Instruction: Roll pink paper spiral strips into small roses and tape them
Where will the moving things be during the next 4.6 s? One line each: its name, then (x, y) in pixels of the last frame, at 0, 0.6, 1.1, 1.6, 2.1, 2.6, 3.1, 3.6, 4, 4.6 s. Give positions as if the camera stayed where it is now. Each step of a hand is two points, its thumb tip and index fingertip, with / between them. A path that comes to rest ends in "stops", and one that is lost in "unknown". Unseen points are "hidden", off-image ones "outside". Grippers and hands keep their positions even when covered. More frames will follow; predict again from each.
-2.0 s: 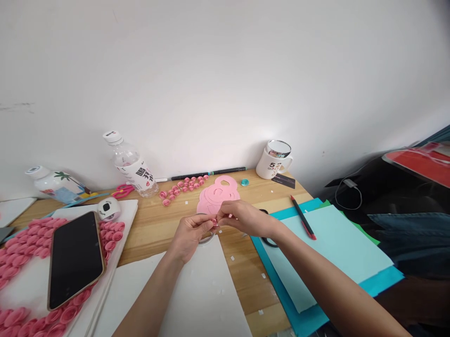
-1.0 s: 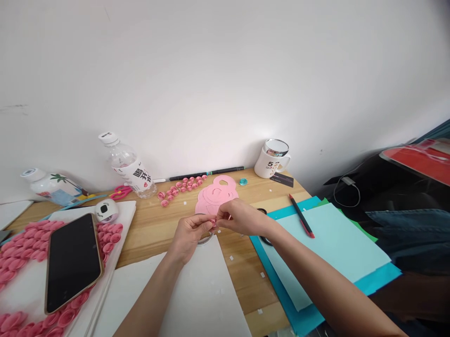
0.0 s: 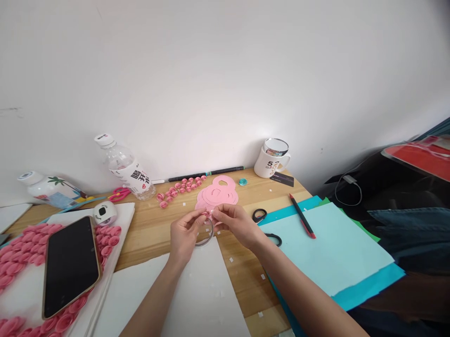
left hand: (208, 216)/(207, 211) (208, 220)/(213, 216) (209, 220)/(212, 218) (204, 218)/(207, 216) (205, 220)/(211, 219) (205, 219)/(209, 219) (205, 217)/(206, 212) stops

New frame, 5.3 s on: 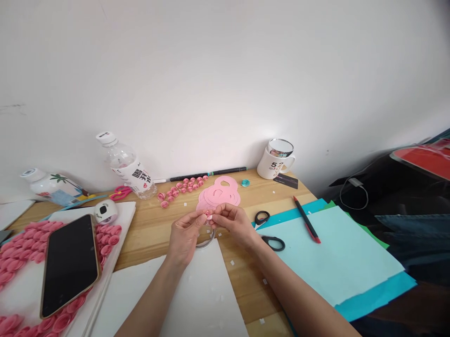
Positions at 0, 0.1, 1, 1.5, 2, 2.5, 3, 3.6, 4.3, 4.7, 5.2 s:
small pink paper rose: (209, 216) (208, 216) (212, 220) (211, 221) (209, 222) (199, 213) (208, 217) (210, 217) (211, 219) (211, 219) (208, 217)
left hand: (207, 216)/(205, 211) (207, 217)/(206, 212) (212, 222)/(212, 218) (211, 221)/(212, 219) (210, 221)/(210, 219) (199, 215)/(197, 210) (205, 215)/(207, 212) (208, 217)/(209, 214) (209, 220)/(211, 217) (212, 222)/(213, 218) (211, 220)/(208, 215)
right hand: (213, 217)/(215, 217) (212, 216)/(214, 217) (210, 222)/(209, 225) (210, 221)/(208, 229) (211, 221)/(208, 229) (214, 217)/(221, 226) (216, 221)/(211, 221) (215, 222)/(210, 222) (216, 221)/(214, 222) (214, 218)/(213, 218) (210, 222)/(209, 217)

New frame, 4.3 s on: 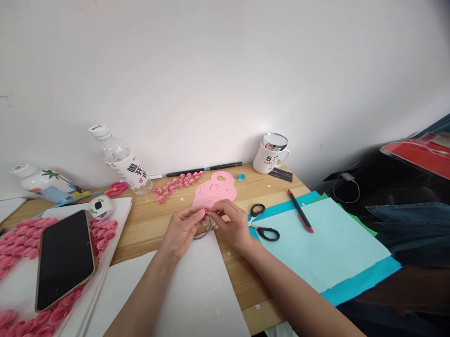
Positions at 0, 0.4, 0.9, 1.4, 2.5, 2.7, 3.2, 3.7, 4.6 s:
small pink paper rose: (207, 211) (207, 211) (203, 209) (202, 211) (203, 210) (205, 211) (206, 212) (203, 209) (197, 213)
right hand: (212, 212)/(209, 213) (210, 210)/(209, 210) (206, 214)/(205, 209) (205, 216)/(205, 210) (206, 213)/(205, 209) (208, 210)/(207, 209) (207, 212)/(207, 211) (207, 210)/(204, 211) (201, 219)/(199, 213)

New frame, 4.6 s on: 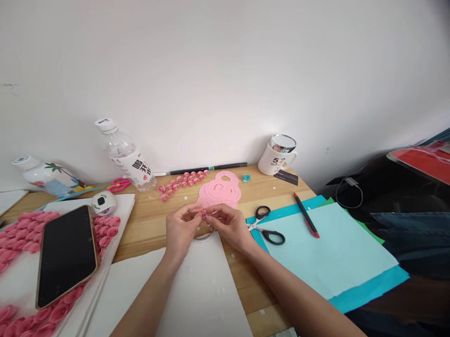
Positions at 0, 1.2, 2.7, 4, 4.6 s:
small pink paper rose: (204, 213) (203, 175) stops
pink paper spiral strip: (217, 191) (217, 191) (215, 188) (211, 220) (203, 218)
left hand: (205, 212)/(204, 206) (187, 204)/(188, 207) (199, 203)/(202, 208) (204, 207)/(206, 198) (203, 205)/(204, 208)
right hand: (207, 219)/(205, 213) (205, 176)/(206, 177) (218, 184)/(220, 185) (211, 209)/(209, 201) (215, 200)/(213, 210)

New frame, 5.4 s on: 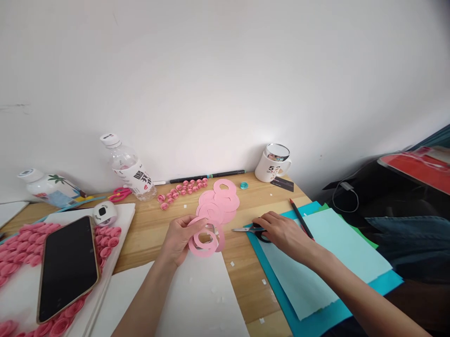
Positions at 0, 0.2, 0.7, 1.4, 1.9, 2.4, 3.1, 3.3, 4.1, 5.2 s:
pink paper spiral strip: (205, 237) (203, 237) (203, 241) (202, 245) (202, 245) (203, 247) (210, 242) (208, 240) (212, 243) (212, 243)
black-handled scissors: (255, 230) (252, 223) (234, 237) (235, 238) (236, 239) (248, 232) (270, 230) stops
right hand: (264, 230)/(253, 225) (259, 228)/(248, 213) (236, 245)/(225, 243) (238, 249)/(227, 248) (238, 251)/(231, 250) (245, 246)/(241, 241) (214, 221)/(215, 226) (210, 221)/(213, 227) (214, 220)/(211, 224) (216, 222)/(215, 215)

